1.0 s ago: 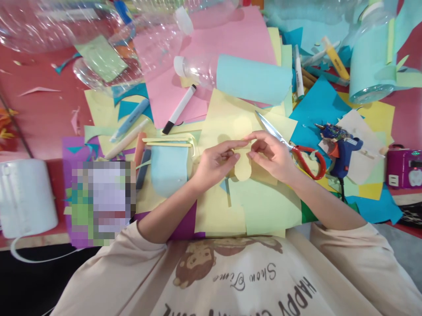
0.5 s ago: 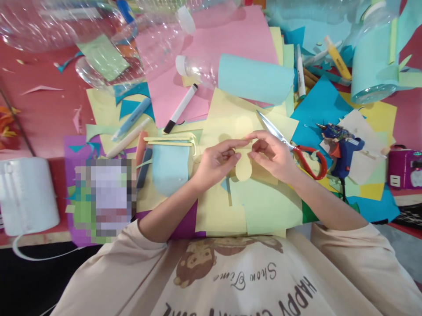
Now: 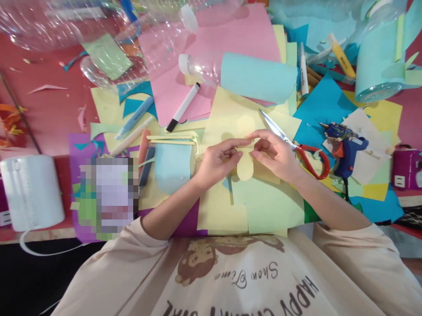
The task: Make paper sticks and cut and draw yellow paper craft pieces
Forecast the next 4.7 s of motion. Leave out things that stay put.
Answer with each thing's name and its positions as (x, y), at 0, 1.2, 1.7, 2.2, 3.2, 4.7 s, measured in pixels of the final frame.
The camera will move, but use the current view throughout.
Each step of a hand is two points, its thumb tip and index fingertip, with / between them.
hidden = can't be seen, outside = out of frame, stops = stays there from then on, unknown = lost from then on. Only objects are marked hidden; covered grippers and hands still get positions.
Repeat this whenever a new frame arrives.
blue hot glue gun: (348, 147) (348, 147) (352, 143) (392, 144) (281, 140) (283, 138)
small rounded yellow paper cutout: (245, 158) (244, 157) (245, 157) (243, 155) (238, 147) (237, 146)
left hand: (242, 153)/(249, 145) (242, 155)/(251, 144) (242, 155)/(251, 144) (240, 155)/(248, 141) (240, 151)/(239, 123) (237, 151)/(237, 121)
right hand: (252, 153)/(248, 140) (351, 152)/(356, 150) (335, 154)/(353, 155) (358, 161)/(374, 159) (273, 151)/(273, 159) (275, 149)/(277, 160)

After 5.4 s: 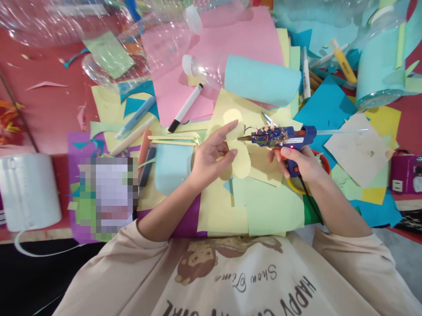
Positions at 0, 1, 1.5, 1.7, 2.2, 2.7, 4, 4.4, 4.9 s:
blue hot glue gun: (289, 140) (291, 138) (343, 132) (369, 138) (359, 145) stops
small rounded yellow paper cutout: (238, 147) (236, 144) (236, 144) (238, 146) (239, 147) (238, 146) (248, 160) stops
left hand: (239, 151)/(237, 122) (237, 150)/(233, 120) (237, 149)/(233, 119) (238, 152)/(237, 122) (239, 153)/(239, 123) (241, 152)/(239, 121) (238, 158)/(248, 133) (236, 158)/(251, 136) (237, 159)/(252, 137)
right hand: (280, 149)/(282, 161) (281, 146)/(282, 159) (327, 140)/(324, 141) (368, 139)/(363, 148) (352, 135)/(351, 141) (242, 159)/(258, 153) (249, 154)/(271, 153) stops

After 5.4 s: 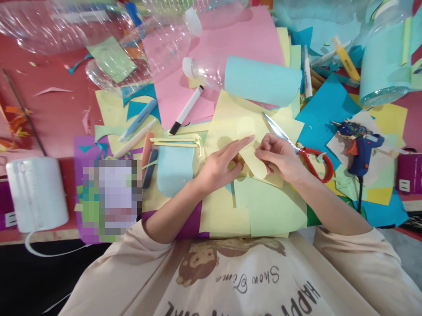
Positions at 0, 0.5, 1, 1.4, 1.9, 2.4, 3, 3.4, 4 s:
small rounded yellow paper cutout: (253, 161) (253, 161) (253, 161) (253, 161) (252, 152) (246, 147) (251, 164) (251, 160) (248, 155)
left hand: (236, 161)/(252, 138) (236, 161)/(254, 139) (235, 161)/(252, 138) (238, 161)/(253, 139) (227, 144)/(232, 122) (241, 145)/(239, 144) (246, 154)/(246, 154) (241, 151)/(239, 152) (236, 146)/(233, 148)
right hand: (253, 152)/(270, 152) (253, 154)/(270, 152) (253, 153)/(269, 152) (253, 152)/(268, 151) (253, 152)/(264, 141) (263, 153)/(262, 155) (259, 158)/(256, 158) (256, 153)/(257, 158) (271, 145)/(266, 141)

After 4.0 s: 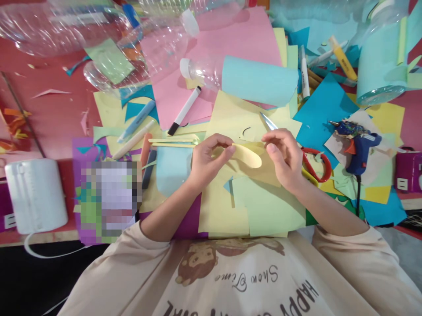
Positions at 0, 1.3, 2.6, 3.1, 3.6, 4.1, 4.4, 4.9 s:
small rounded yellow paper cutout: (246, 155) (238, 148) (244, 159) stops
left hand: (234, 146)/(231, 148) (232, 141)/(227, 136) (243, 157)/(241, 161) (245, 154)/(241, 157) (247, 157)/(242, 161) (243, 156)/(241, 160) (240, 155)/(239, 160) (240, 155)/(237, 159)
right hand: (269, 145)/(263, 141) (252, 154)/(248, 145) (248, 157)/(251, 161) (248, 156)/(251, 158) (248, 157)/(251, 160) (247, 159)/(252, 164) (247, 159)/(250, 161) (251, 156)/(252, 159)

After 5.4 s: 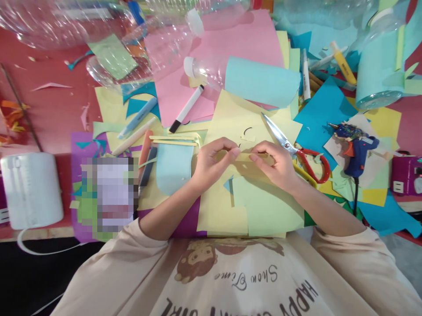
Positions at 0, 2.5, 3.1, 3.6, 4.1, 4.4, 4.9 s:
pale yellow paper sheet: (246, 130) (239, 132) (230, 137) (191, 133) (233, 162) (235, 170) (239, 171)
left hand: (238, 146)/(234, 155) (218, 131)/(219, 111) (201, 139)/(209, 120) (150, 135)/(154, 105) (201, 130)/(198, 99) (215, 138)/(224, 123) (229, 143)/(240, 138)
right hand: (250, 156)/(252, 160) (237, 173)/(228, 156) (248, 164)/(254, 134) (273, 146)/(270, 119) unknown

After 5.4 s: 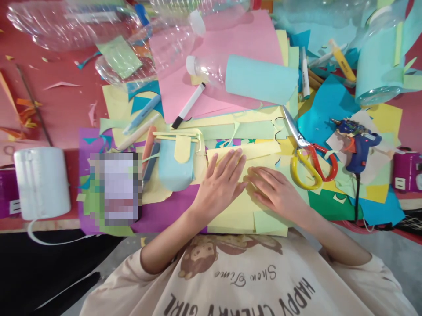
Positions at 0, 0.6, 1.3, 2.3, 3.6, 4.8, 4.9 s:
left hand: (243, 180)/(247, 156) (245, 182)/(244, 155) (243, 181)/(242, 159) (242, 181)/(245, 160) (242, 181)/(246, 163) (238, 178)/(243, 164) (237, 178)/(242, 165)
right hand: (255, 190)/(248, 178) (247, 179)/(242, 155) (248, 179)/(242, 162) (250, 183)/(247, 161) (249, 184)/(247, 163) (250, 171)/(247, 167) (251, 170)/(247, 165)

